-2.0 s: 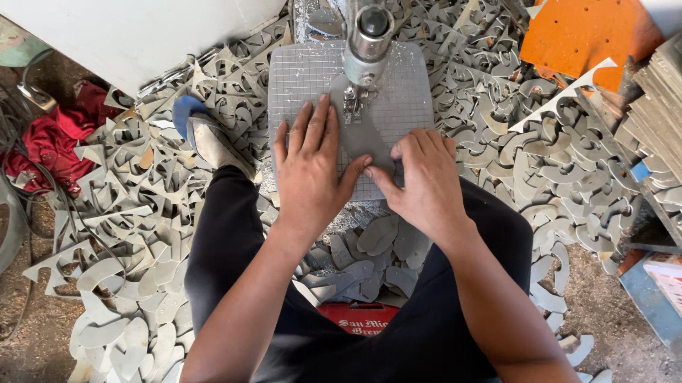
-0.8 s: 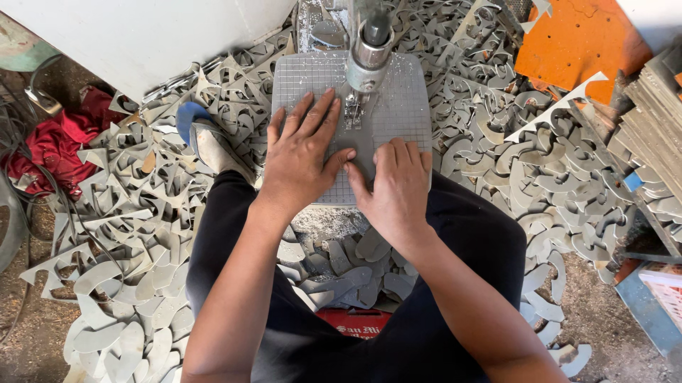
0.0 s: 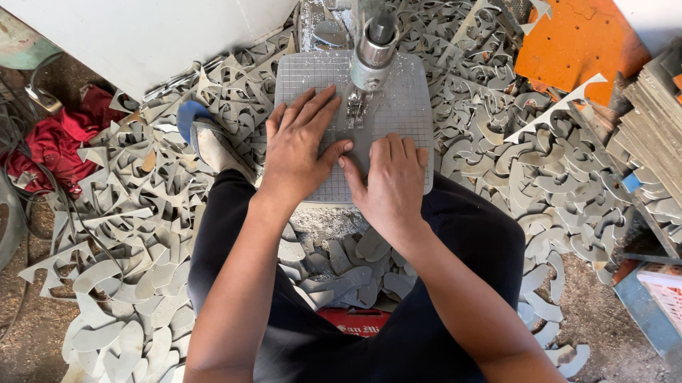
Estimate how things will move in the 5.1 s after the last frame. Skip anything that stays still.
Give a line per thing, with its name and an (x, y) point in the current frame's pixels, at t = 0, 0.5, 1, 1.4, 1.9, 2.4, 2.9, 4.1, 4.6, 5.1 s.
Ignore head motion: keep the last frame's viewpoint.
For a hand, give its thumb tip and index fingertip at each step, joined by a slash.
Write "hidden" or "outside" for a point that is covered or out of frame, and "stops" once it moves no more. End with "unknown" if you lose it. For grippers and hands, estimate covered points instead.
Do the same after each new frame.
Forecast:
curved gray sheet piece: (355, 138) (363, 139) (359, 138) (355, 134) (350, 129) (347, 125) (347, 122) (351, 114) (353, 110) (357, 105)
left hand: (349, 148)/(335, 98) (377, 181)/(343, 131) (371, 171)/(345, 140) (366, 171)/(337, 136) (352, 164)/(328, 134) (345, 161)/(321, 132) (342, 155)/(317, 129) (330, 137)/(305, 113) (330, 119)/(320, 101) (334, 106)/(325, 86)
right hand: (344, 163)/(372, 161) (393, 134)/(383, 97) (389, 136)/(380, 104) (389, 134)/(382, 104) (390, 135)/(383, 104) (390, 136)/(384, 106) (390, 136)/(386, 106) (394, 142)/(391, 113) (395, 142)/(389, 123) (390, 144)/(391, 126)

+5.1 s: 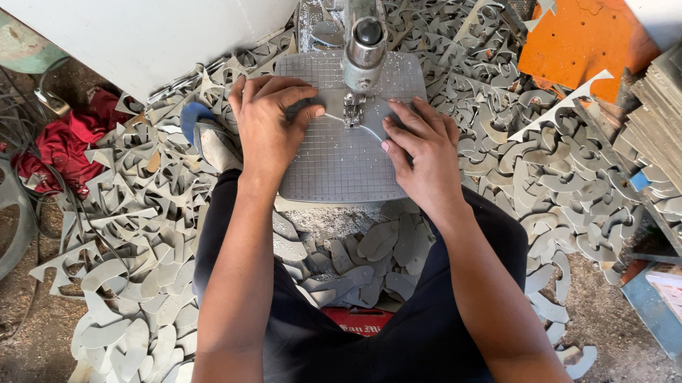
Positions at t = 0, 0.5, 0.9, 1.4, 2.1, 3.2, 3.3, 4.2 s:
curved gray sheet piece: (352, 105) (334, 83) (312, 112) (378, 199) hidden hidden hidden hidden
wide gray sheet piece: hidden hidden hidden hidden hidden (367, 278) (376, 246) (385, 156)
left hand: (329, 106)/(319, 86) (320, 102)/(318, 79) (337, 176)/(315, 153) (344, 188)/(350, 178) (349, 183)/(345, 180) (331, 164)/(332, 158) (325, 160)/(324, 154) (342, 167)/(346, 150)
right hand: (386, 144)/(387, 126) (410, 143)/(392, 128) (477, 87)/(503, 51) (425, 209)/(416, 194) (354, 249)/(345, 220) (357, 281)/(343, 278) (382, 258)/(371, 254) (425, 175)/(419, 152)

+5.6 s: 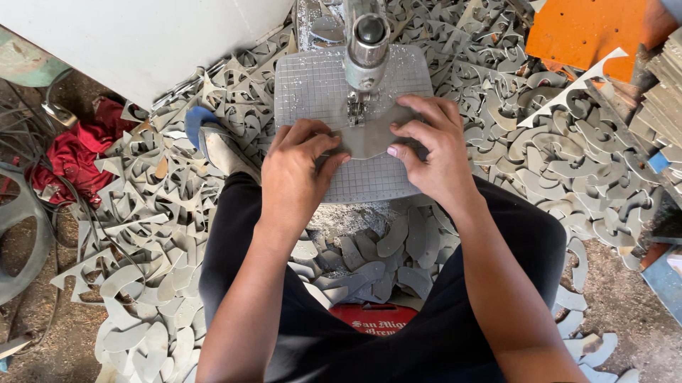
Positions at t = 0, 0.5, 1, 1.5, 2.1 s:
wide gray sheet piece: (370, 134) (367, 131) (365, 130) (363, 127) (357, 124)
left hand: (345, 159)/(336, 142) (345, 157)/(337, 139) (344, 155)/(336, 137) (340, 149)/(333, 128) (333, 140)/(328, 116)
right hand: (391, 151)/(397, 135) (390, 146)/(394, 131) (389, 144)/(394, 130) (386, 146)/(392, 131) (377, 150)/(389, 140)

